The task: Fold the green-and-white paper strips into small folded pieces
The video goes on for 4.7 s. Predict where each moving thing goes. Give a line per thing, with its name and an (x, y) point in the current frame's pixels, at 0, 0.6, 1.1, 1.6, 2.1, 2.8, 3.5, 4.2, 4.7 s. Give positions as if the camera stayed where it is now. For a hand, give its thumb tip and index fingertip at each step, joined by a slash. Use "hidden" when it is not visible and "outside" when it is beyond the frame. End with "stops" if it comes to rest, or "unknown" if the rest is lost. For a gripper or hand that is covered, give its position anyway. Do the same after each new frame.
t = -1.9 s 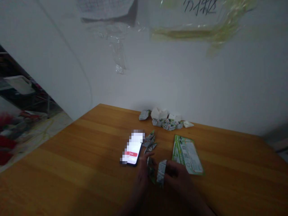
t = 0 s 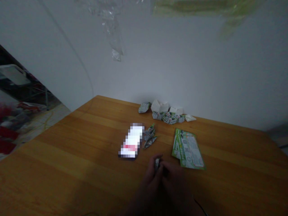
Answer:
stack of folded paper pieces: (157, 163) (146, 153) (147, 155) (147, 154) (147, 155) (148, 159) (146, 162) stops
folded green-and-white paper piece: hidden hidden (150, 157) (150, 155) (152, 155) (157, 153) (148, 159) (158, 156) (151, 159)
left hand: (161, 163)/(161, 156) (146, 151)/(151, 145) (148, 152)/(149, 145) (149, 152)/(150, 146) (147, 150)/(148, 144) stops
right hand: (159, 171)/(155, 172) (152, 160)/(147, 158) (155, 157)/(152, 157) (152, 160)/(149, 160) (155, 158)/(152, 159) (159, 156)/(156, 150) (166, 168)/(146, 160) (159, 154)/(155, 145) (152, 161)/(152, 144)

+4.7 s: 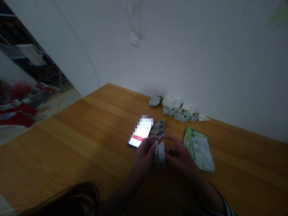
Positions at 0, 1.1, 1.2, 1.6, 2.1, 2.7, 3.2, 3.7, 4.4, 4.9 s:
stack of folded paper pieces: (157, 154) (156, 150) (157, 150) (157, 150) (160, 154) (163, 150) (146, 143) (148, 145) (144, 140) (148, 141)
folded green-and-white paper piece: (161, 135) (161, 135) (161, 135) (161, 135) (161, 135) (161, 135) (161, 135) (153, 132) (152, 139) hidden
left hand: (158, 144)/(157, 139) (160, 150)/(159, 138) (161, 152)/(160, 138) (159, 157)/(161, 138) (163, 158)/(165, 140) (164, 151)/(167, 141) (149, 137)/(149, 135) (146, 135)/(148, 134) (147, 137)/(147, 132) (153, 141)/(153, 135)
right hand: (163, 155)/(164, 138) (167, 156)/(163, 137) (167, 156)/(164, 137) (168, 157)/(163, 137) (165, 157)/(162, 137) (162, 155)/(167, 132) (167, 139)/(162, 135) (158, 134)/(155, 135) (154, 143)/(150, 140) (153, 148)/(149, 149)

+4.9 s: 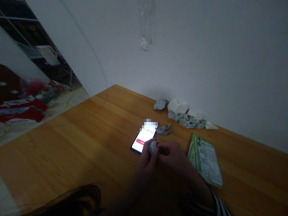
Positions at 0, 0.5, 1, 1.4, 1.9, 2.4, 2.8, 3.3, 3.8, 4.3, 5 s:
stack of folded paper pieces: (153, 147) (148, 145) (148, 146) (149, 145) (147, 147) (147, 147) (152, 146) (150, 150) (148, 150) (148, 150) (150, 148)
folded green-and-white paper piece: (162, 130) (162, 130) (162, 136) (160, 141) (154, 145) (155, 145) hidden hidden hidden hidden hidden
folded green-and-white paper piece: (167, 128) (167, 128) (167, 128) (167, 128) (167, 128) (167, 128) (167, 128) (165, 126) (161, 127) (159, 128) (162, 147)
left hand: (158, 148)/(157, 141) (153, 144)/(151, 138) (153, 144)/(151, 139) (154, 145)/(152, 139) (147, 142)/(149, 136) (148, 142)/(150, 137) (155, 146)/(158, 143) (149, 141)/(153, 141) (144, 142)/(153, 140) (158, 151)/(154, 141) (152, 143)/(155, 139)
right hand: (158, 155)/(153, 155) (169, 135)/(165, 132) (166, 136)/(164, 137) (162, 140)/(161, 142) (159, 147)/(157, 148) (159, 147)/(157, 148) (154, 153)/(151, 156) (168, 122)/(164, 123) (164, 129)/(164, 128) (162, 127)/(160, 128) (162, 151)/(159, 150)

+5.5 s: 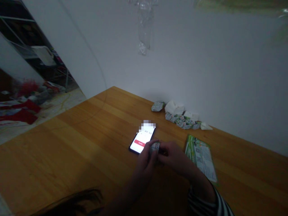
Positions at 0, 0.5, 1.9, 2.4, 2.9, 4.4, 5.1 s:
stack of folded paper pieces: (155, 148) (163, 141) (161, 136) stops
green-and-white paper sheet: (202, 157) (202, 157) outside (195, 204) (203, 204) (205, 212) outside
left hand: (157, 150)/(158, 142) (155, 148)/(150, 137) (188, 198)/(189, 186) (186, 194)/(203, 196) (188, 187)/(194, 181) (202, 214)/(200, 208) outside
right hand: (156, 157)/(154, 159) (165, 142)/(162, 142) outside (202, 215)/outside outside (214, 215)/(206, 215) outside

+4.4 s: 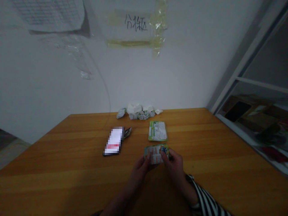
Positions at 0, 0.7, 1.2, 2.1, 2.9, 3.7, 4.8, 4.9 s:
green-and-white paper sheet: (157, 154) (157, 168) (156, 160) (152, 157) (155, 152) stops
left hand: (151, 154)/(156, 155) (154, 160)/(157, 163) (157, 159)/(159, 164) (148, 153)/(152, 152) (151, 154)/(148, 149) (151, 156)/(149, 159) (151, 154)/(148, 147) (151, 155)/(147, 145)
right hand: (162, 152)/(162, 157) (158, 159)/(156, 167) (160, 152)/(159, 162) (159, 160)/(154, 157) (158, 154)/(162, 161) (160, 152)/(160, 159) stops

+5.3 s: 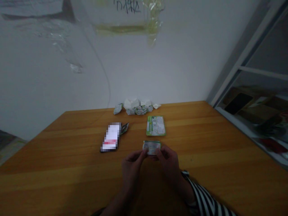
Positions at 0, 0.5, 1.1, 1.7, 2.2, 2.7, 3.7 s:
green-and-white paper sheet: (152, 148) (151, 148) (161, 168) (153, 166) (151, 160) (151, 160) (147, 168)
left hand: (147, 151)/(147, 151) (147, 150)/(140, 144) (157, 159)/(156, 158) (148, 154)/(149, 161) (149, 151)/(153, 158) (151, 154)/(154, 162) (147, 159)/(150, 159)
right hand: (156, 149)/(156, 155) (156, 149)/(156, 155) (155, 157)/(155, 159) (153, 155)/(155, 162) (154, 153)/(155, 159) (153, 156)/(150, 150) (153, 171)/(152, 166)

